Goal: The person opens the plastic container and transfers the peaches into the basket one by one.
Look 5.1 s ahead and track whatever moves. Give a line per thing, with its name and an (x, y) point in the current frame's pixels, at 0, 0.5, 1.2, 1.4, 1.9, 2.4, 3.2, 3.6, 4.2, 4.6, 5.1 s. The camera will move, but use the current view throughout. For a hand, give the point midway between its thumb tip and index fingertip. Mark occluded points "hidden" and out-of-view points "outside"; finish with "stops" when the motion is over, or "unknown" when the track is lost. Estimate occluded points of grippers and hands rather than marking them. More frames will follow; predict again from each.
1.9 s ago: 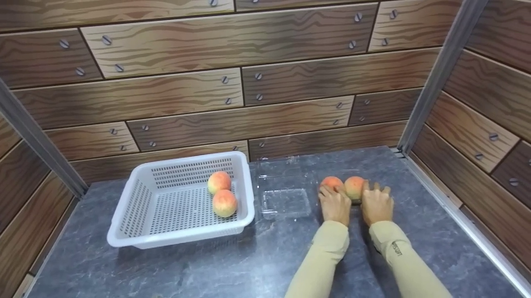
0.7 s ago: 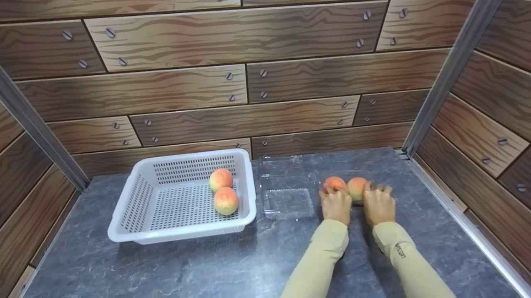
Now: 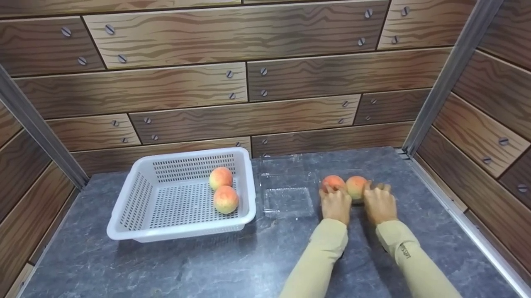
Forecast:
left hand: (343, 193) (344, 194) (349, 199) (351, 200) (352, 202) (350, 201) (346, 201) (342, 197) (341, 187) stops
right hand: (375, 190) (375, 190) (375, 189) (375, 189) (375, 189) (374, 189) (376, 190) (376, 186) (374, 179) (371, 178) (376, 176)

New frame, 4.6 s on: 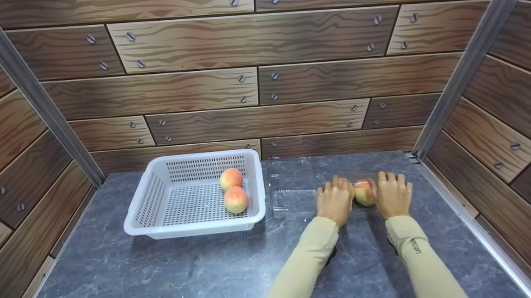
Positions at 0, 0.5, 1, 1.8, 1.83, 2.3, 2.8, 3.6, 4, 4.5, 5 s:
left hand: (352, 189) (352, 187) (346, 187) (329, 187) (328, 187) (321, 192) (306, 196) (273, 200) (251, 204) (208, 212) (161, 219)
right hand: (380, 181) (384, 179) (391, 177) (389, 179) (389, 179) (384, 183) (379, 183) (377, 183) (377, 184) (376, 187) (371, 188)

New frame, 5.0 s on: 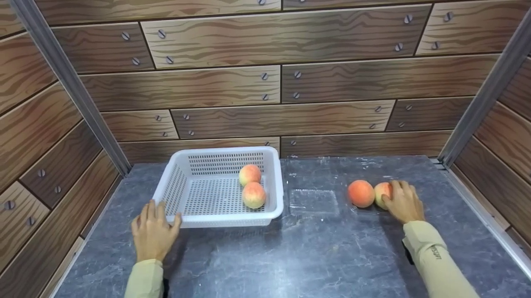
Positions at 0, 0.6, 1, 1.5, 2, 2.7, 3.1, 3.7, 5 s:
yellow-orange peach: (386, 195) (385, 195) (385, 195) (385, 195) (384, 196) (387, 188) (388, 181) (382, 175) (358, 168)
right hand: (392, 192) (384, 195) (385, 195) (384, 196) (383, 197) (386, 188) (387, 183) (380, 177) (359, 171)

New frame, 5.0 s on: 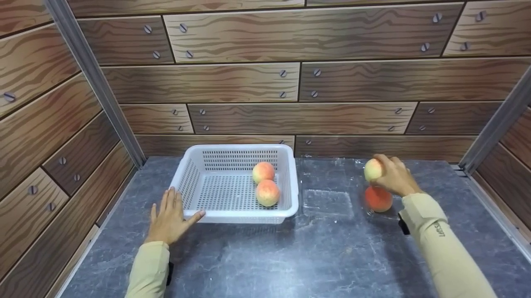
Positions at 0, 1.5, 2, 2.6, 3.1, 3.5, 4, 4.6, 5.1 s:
yellow-orange peach: (376, 171) (352, 171) (343, 169) (334, 172) (328, 172) (324, 174) (317, 174) (311, 176) (306, 176)
right hand: (377, 174) (353, 174) (344, 174) (336, 176) (330, 176) (326, 177) (320, 178) (314, 180) (309, 180)

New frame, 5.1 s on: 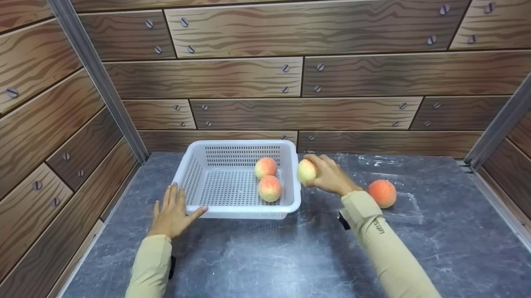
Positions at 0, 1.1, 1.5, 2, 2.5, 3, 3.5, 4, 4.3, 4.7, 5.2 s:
yellow-orange peach: (309, 171) (303, 171) (303, 170) (300, 169) (298, 169) (295, 170) (280, 178) (276, 185) (271, 188) (265, 189) (253, 191)
right hand: (312, 176) (306, 174) (307, 173) (304, 173) (302, 174) (299, 174) (283, 181) (281, 187) (276, 189) (268, 192) (256, 194)

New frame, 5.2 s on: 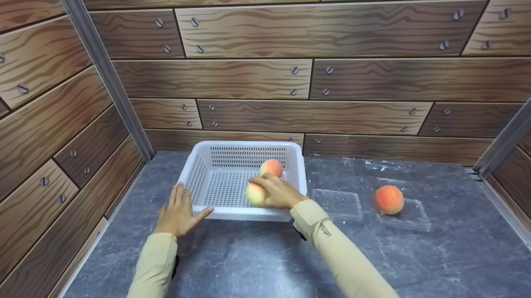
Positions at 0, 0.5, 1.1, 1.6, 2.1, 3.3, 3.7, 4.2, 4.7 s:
yellow-orange peach: (258, 193) (253, 194) (250, 195) (250, 196) (249, 196) (246, 181) stops
right hand: (261, 196) (255, 196) (252, 197) (256, 197) (260, 196) (262, 192) (261, 192) (265, 193) (278, 193)

